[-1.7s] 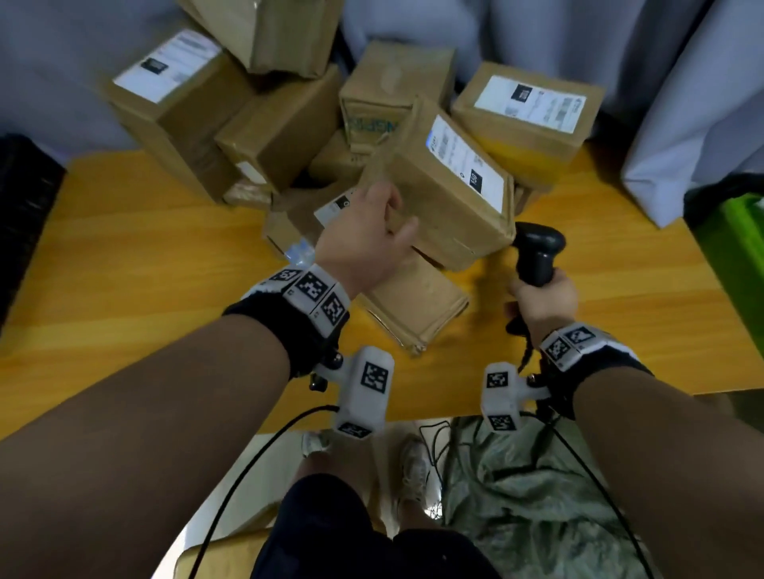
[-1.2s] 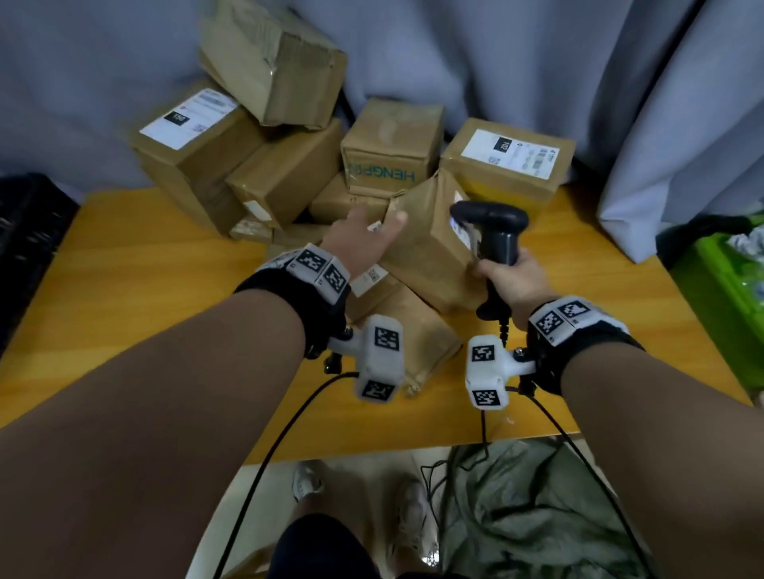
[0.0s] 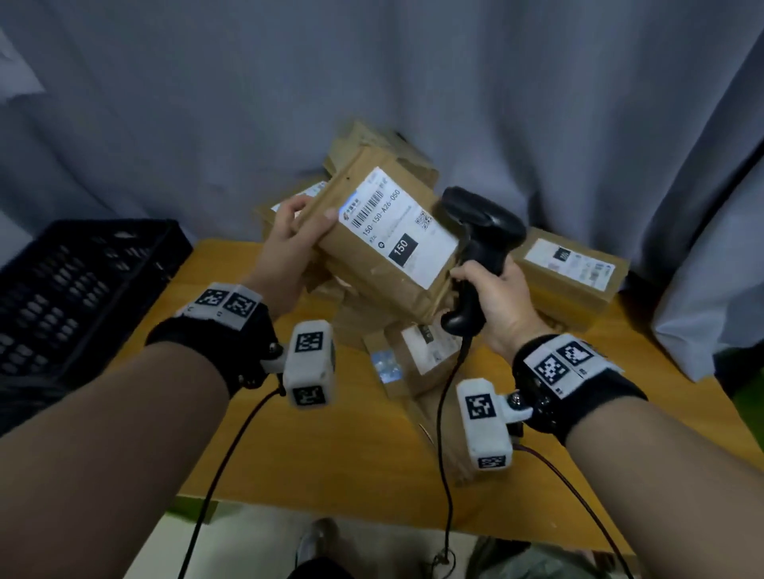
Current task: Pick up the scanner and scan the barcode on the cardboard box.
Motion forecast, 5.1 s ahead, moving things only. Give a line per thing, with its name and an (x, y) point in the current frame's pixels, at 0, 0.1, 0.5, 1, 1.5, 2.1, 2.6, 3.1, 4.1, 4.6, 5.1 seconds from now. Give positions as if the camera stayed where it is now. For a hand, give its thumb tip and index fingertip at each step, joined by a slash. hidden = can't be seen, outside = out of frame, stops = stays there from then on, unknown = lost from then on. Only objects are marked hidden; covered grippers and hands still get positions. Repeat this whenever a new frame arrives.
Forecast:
black handheld barcode scanner: (480, 251) (456, 246) (346, 231) (238, 103) (222, 74) (205, 59) (205, 69) (199, 263) (223, 227) (349, 210) (332, 237)
brown cardboard box labelled 150: (382, 233) (361, 228) (282, 219) (234, 139) (229, 120) (224, 124) (220, 136) (215, 275) (195, 248) stops
brown cardboard box labelled 150: (290, 207) (290, 207) (290, 207) (290, 207) (290, 207) (290, 207) (290, 207) (290, 207) (290, 207) (290, 207) (307, 244)
left hand: (334, 217)/(324, 210) (308, 209)/(290, 200) (237, 190)/(187, 182) (159, 98)/(136, 89) (154, 73)/(131, 68) (150, 76)/(123, 67) (131, 81)/(111, 78) (157, 224)/(172, 262) (193, 212)/(196, 225) (255, 175)/(269, 218) (269, 213)/(295, 246)
right hand: (453, 270)/(462, 252) (428, 264)/(438, 247) (328, 239)/(335, 233) (210, 102)/(219, 115) (199, 80)/(206, 87) (187, 68)/(191, 74) (172, 67)/(190, 81) (160, 256)/(186, 263) (201, 225)/(205, 231) (332, 202)/(335, 214) (310, 231)/(318, 235)

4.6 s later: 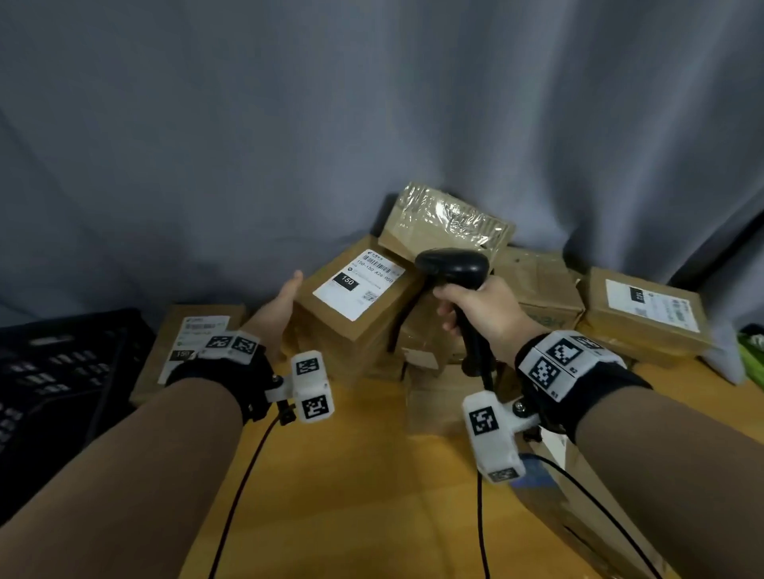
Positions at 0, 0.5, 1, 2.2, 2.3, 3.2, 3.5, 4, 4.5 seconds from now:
black handheld barcode scanner: (463, 298) (439, 333) (405, 343) (408, 337) (415, 357) (288, 372) (286, 356) (384, 295) (427, 316)
brown cardboard box labelled 150: (358, 301) (379, 333) (353, 352) (359, 365) (357, 363) (260, 330) stops
tape-covered cardboard box labelled 150: (444, 227) (444, 227) (444, 227) (444, 227) (444, 227) (444, 227) (444, 227) (323, 307) (369, 335)
left hand: (311, 263)/(310, 304) (332, 308)/(361, 338) (360, 369)/(326, 332) (320, 372)/(303, 338) (316, 371)/(300, 350) (267, 378)/(261, 348) (236, 368)/(240, 347) (303, 295)/(287, 292) (338, 299)/(340, 310)
right hand: (438, 291)/(439, 304) (408, 329)/(414, 330) (370, 339)/(379, 331) (371, 332)/(380, 335) (380, 354)/(388, 350) (260, 372)/(268, 367) (260, 360)/(270, 354) (358, 287)/(364, 291) (390, 321)/(399, 315)

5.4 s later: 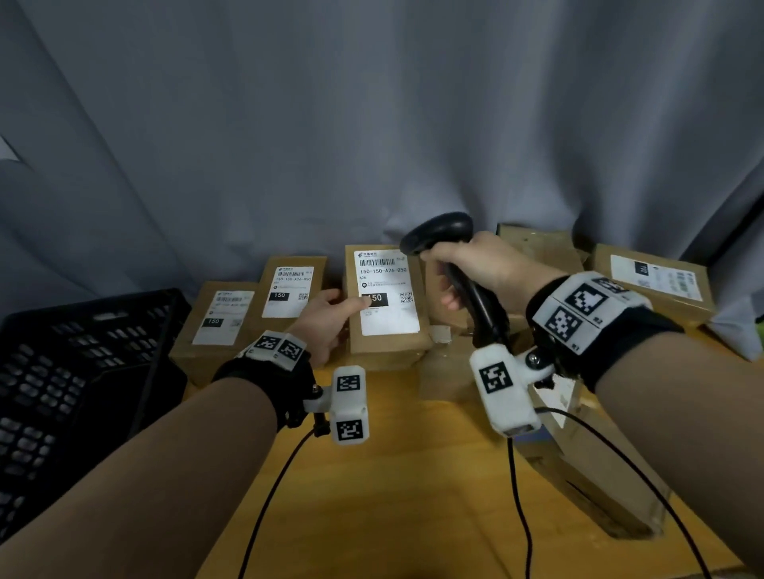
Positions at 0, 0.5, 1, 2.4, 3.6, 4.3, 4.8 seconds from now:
black handheld barcode scanner: (455, 263) (427, 245) (421, 248) (299, 262) (547, 308) (559, 246) (574, 248)
tape-covered cardboard box labelled 150: (387, 304) (375, 302) (376, 301) (211, 278) (205, 289) stops
long narrow cardboard box labelled 150: (428, 285) (428, 285) (428, 285) (428, 285) (448, 284) (475, 254) (480, 250)
left hand: (378, 298)/(351, 295) (362, 299)/(326, 285) (359, 294)/(323, 283) (189, 269)/(171, 275) (451, 301)/(422, 320) (446, 308)/(408, 255) (428, 253)/(424, 274)
right hand: (421, 257)/(430, 274) (390, 242)/(401, 261) (385, 242)/(397, 252) (278, 267)/(282, 270) (524, 300)/(524, 304) (533, 219)/(527, 235) (552, 239)/(541, 229)

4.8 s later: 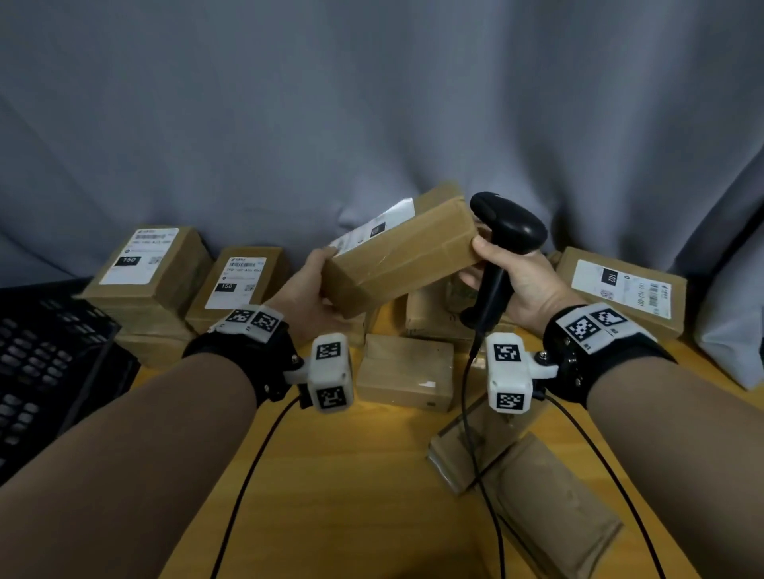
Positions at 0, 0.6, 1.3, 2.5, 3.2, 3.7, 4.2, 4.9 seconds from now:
black handheld barcode scanner: (501, 253) (495, 259) (456, 258) (438, 252) (392, 310) (248, 277) (247, 281) (434, 272)
long narrow cardboard box labelled 150: (400, 251) (394, 223) (395, 271) (356, 281) (318, 294) (200, 267) (209, 261) (208, 269)
left hand: (343, 251)/(350, 273) (354, 220)/(349, 240) (384, 238)/(385, 249) (359, 274)/(340, 272) (297, 275)/(274, 289) (184, 271)/(176, 259) (182, 280)/(176, 268) (326, 291)/(313, 283)
right hand: (471, 242)/(472, 230) (464, 230)/(467, 232) (417, 262)/(424, 252) (407, 262)/(413, 273) (348, 320)/(361, 310) (212, 282)/(219, 276) (216, 286)/(221, 278) (407, 270)/(409, 271)

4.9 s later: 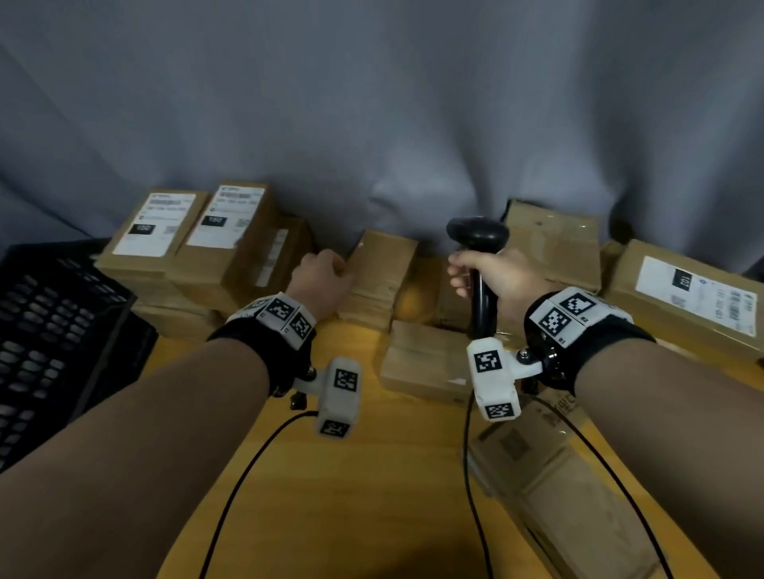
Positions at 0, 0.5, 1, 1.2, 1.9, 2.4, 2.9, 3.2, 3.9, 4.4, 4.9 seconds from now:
black handheld barcode scanner: (480, 265) (449, 289) (457, 291) (465, 280) (473, 236) (466, 238) (491, 218) (482, 244) (483, 249) (460, 289) (368, 338)
small cardboard box labelled 010: (378, 277) (380, 270) (373, 271) (369, 259) (403, 195) (388, 215) (388, 244) (376, 263) (375, 259) (368, 279) (336, 317)
left hand: (354, 277)/(339, 266) (398, 298)/(356, 262) (386, 307)/(352, 253) (378, 302)/(337, 241) (354, 221)/(357, 223) (379, 232)/(363, 247) (378, 263)/(360, 275) (371, 280)/(343, 288) (372, 280)/(339, 286) (354, 290)/(337, 309) (305, 337)/(307, 343)
right hand: (449, 260)/(451, 262) (424, 290)/(428, 290) (433, 289)/(435, 293) (437, 273)/(442, 275) (422, 235)/(444, 211) (418, 252)/(445, 206) (453, 211)/(458, 223) (434, 231)/(440, 251) (446, 252)/(452, 266) (416, 288)/(427, 285) (334, 329)/(348, 336)

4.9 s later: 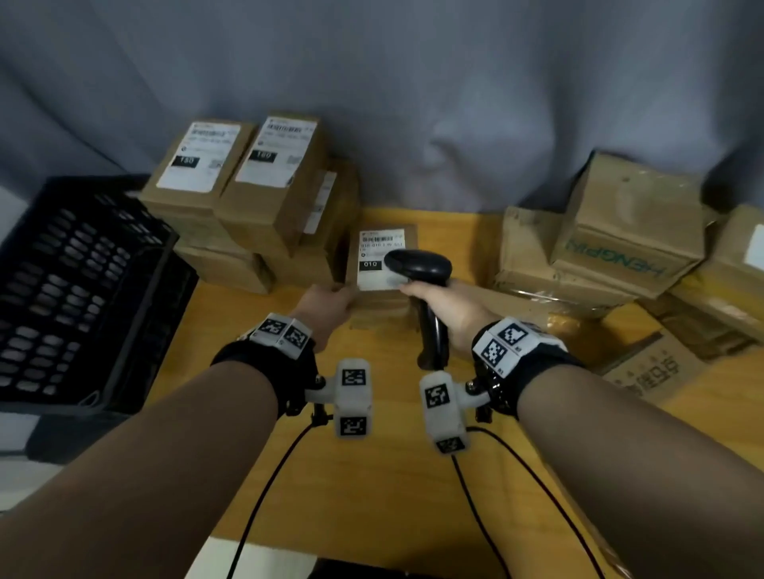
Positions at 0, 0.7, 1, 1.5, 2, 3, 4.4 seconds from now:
black handheld barcode scanner: (426, 296) (425, 263) (520, 283) (612, 350) (577, 340) (625, 260) (625, 216)
small cardboard box labelled 010: (382, 272) (375, 231) stops
flat cardboard box labelled 122: (507, 308) (507, 308) (507, 308) (495, 329) (497, 356) (501, 246) (517, 241)
left hand: (355, 290)/(354, 297) (342, 286)/(342, 292) (388, 291)/(387, 298) (459, 330)/(436, 327) (462, 343)/(433, 346) (439, 195)/(427, 220) (492, 260)/(480, 262)
right hand: (391, 284)/(403, 292) (396, 251)/(402, 256) (489, 272)/(492, 283) (572, 331)/(577, 339) (541, 335)/(549, 332) (582, 245)/(591, 239) (561, 212)/(573, 202)

